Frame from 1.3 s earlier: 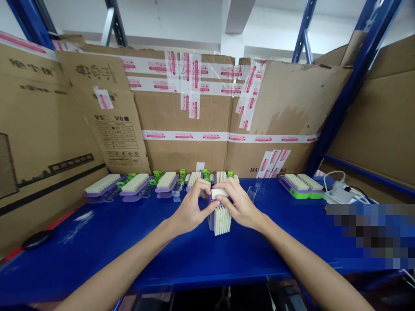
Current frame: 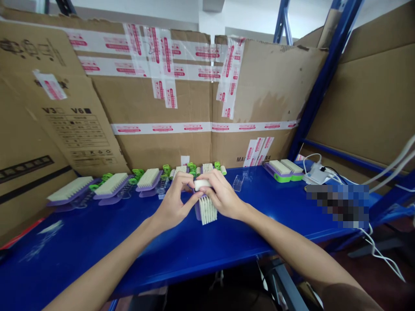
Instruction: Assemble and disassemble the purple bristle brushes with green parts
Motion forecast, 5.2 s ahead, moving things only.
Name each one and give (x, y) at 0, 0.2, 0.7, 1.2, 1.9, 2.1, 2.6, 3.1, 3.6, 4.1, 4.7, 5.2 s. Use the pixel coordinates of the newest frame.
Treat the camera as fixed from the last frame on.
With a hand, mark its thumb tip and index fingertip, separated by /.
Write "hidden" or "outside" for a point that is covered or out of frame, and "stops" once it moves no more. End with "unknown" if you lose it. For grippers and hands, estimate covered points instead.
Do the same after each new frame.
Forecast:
purple and green scrub brush with white bristles: (206, 207) (207, 207) (206, 206) (205, 204) (204, 204) (204, 203) (206, 204) (206, 203) (206, 201) (209, 199) (204, 197) (203, 196)
small white mini brush with green base: (202, 184) (202, 183) (203, 183) (201, 182) (199, 181) (200, 181) (202, 179) (214, 175) (214, 176) (219, 173) (237, 163) (233, 173)
left hand: (200, 191)/(194, 187) (199, 191)/(194, 187) (200, 191)/(193, 187) (199, 190)/(192, 184) (197, 188)/(193, 180) (196, 187)/(192, 180) (198, 188)/(192, 180) (198, 189)/(195, 178) (210, 206)/(200, 176) (210, 209)/(204, 180) (206, 203)/(202, 172) (205, 201)/(201, 171)
right hand: (201, 188)/(195, 181) (202, 188)/(196, 179) (201, 189)/(196, 180) (201, 188)/(195, 178) (202, 187)/(193, 175) (202, 187)/(193, 174) (203, 186)/(194, 173) (208, 182)/(212, 170) (209, 181)/(215, 168) (219, 173)/(225, 163) (237, 156)/(234, 155) (229, 175)/(230, 170)

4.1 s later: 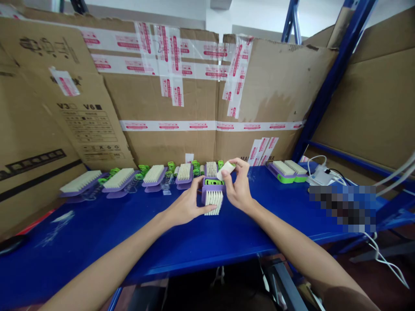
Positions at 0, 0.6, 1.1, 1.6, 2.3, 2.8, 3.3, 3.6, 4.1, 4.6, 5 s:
purple and green scrub brush with white bristles: (212, 196) (208, 194) (207, 193) (207, 193) (206, 192) (204, 193) (205, 196) (204, 196) (203, 197) (202, 195) (203, 174)
small white mini brush with green base: (226, 170) (243, 162) (237, 171) (247, 179) (251, 184) stops
left hand: (214, 206)/(208, 177) (209, 200)/(206, 170) (209, 198)/(205, 169) (208, 199)/(204, 169) (206, 196)/(201, 168) (204, 188)/(207, 174) (203, 184)/(208, 179) (202, 183)/(208, 179) (201, 182)/(207, 186) (201, 180)/(204, 178) (201, 182)/(185, 160)
right hand: (223, 171)/(229, 162) (241, 155)/(238, 154) (232, 173)/(234, 169) (243, 170)/(245, 169) (250, 176)/(252, 170) (249, 185)/(252, 180) (251, 174)/(252, 173) (233, 167)/(235, 167) (215, 179)/(213, 178) (210, 179)/(212, 183) (217, 171)/(217, 178)

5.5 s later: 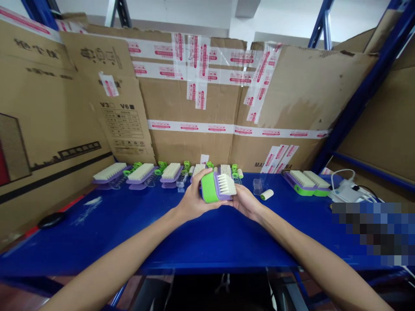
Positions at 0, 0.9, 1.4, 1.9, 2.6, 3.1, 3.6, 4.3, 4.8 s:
purple and green scrub brush with white bristles: (217, 186) (218, 187) (224, 194) (219, 189) (218, 187) (215, 185) (213, 186) (216, 190) (216, 196)
left hand: (224, 203)/(209, 169) (223, 203)/(209, 163) (227, 208)/(221, 170) (226, 202)/(216, 171) (225, 201)/(215, 176) (221, 198)/(210, 174) (220, 201)/(209, 173) (223, 205)/(216, 178) (224, 207)/(219, 182)
right hand: (225, 184)/(218, 184) (227, 180)/(217, 183) (230, 176)/(218, 185) (233, 176)/(219, 182) (233, 176)/(219, 184) (235, 174)/(218, 185) stops

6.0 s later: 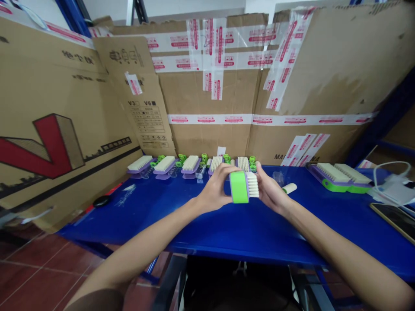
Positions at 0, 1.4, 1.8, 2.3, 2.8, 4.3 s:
purple and green scrub brush with white bristles: (243, 187) (240, 184) (236, 187) (242, 181) (246, 182) (251, 186)
right hand: (255, 163)/(237, 173) (252, 166)/(235, 177) (254, 164)/(235, 176) (250, 168)/(234, 175) (253, 171)/(233, 178) (257, 167)/(235, 173)

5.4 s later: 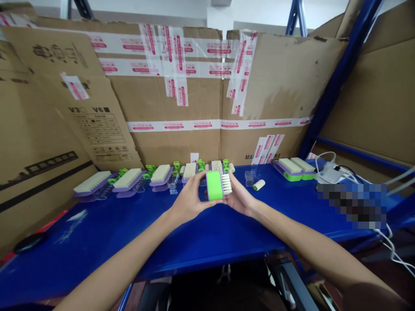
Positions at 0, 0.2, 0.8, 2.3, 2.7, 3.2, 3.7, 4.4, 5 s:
purple and green scrub brush with white bristles: (218, 185) (213, 184) (216, 186) (200, 187) (208, 185) (213, 183) (207, 178) (212, 183) (214, 182)
right hand: (228, 170)/(208, 181) (228, 171)/(207, 183) (228, 170)/(206, 184) (223, 174)/(201, 189) (222, 176)/(199, 187) (226, 172)/(203, 182) (226, 172)/(202, 189) stops

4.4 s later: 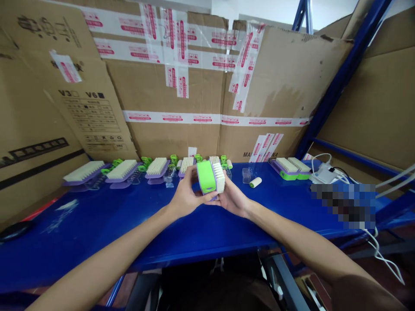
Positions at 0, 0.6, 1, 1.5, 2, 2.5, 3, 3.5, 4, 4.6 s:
purple and green scrub brush with white bristles: (209, 177) (211, 176) (206, 175) (205, 176) (209, 176) (203, 175) (202, 172) (210, 177) (207, 176) (213, 179)
left hand: (215, 192)/(203, 168) (215, 190)/(205, 168) (212, 184)/(202, 165) (213, 188)/(199, 167) (215, 189)/(203, 169) (212, 186)/(200, 167) (213, 186)/(202, 164) (217, 192)/(206, 166) (214, 191)/(213, 178) (218, 195)/(206, 167)
right hand: (221, 169)/(199, 179) (221, 169)/(200, 179) (222, 169)/(198, 184) (223, 168)/(199, 181) (221, 170)/(198, 179) (222, 169)/(198, 179) (222, 169)/(197, 182) (221, 170)/(197, 183) (221, 168)/(201, 174) (224, 166)/(205, 172)

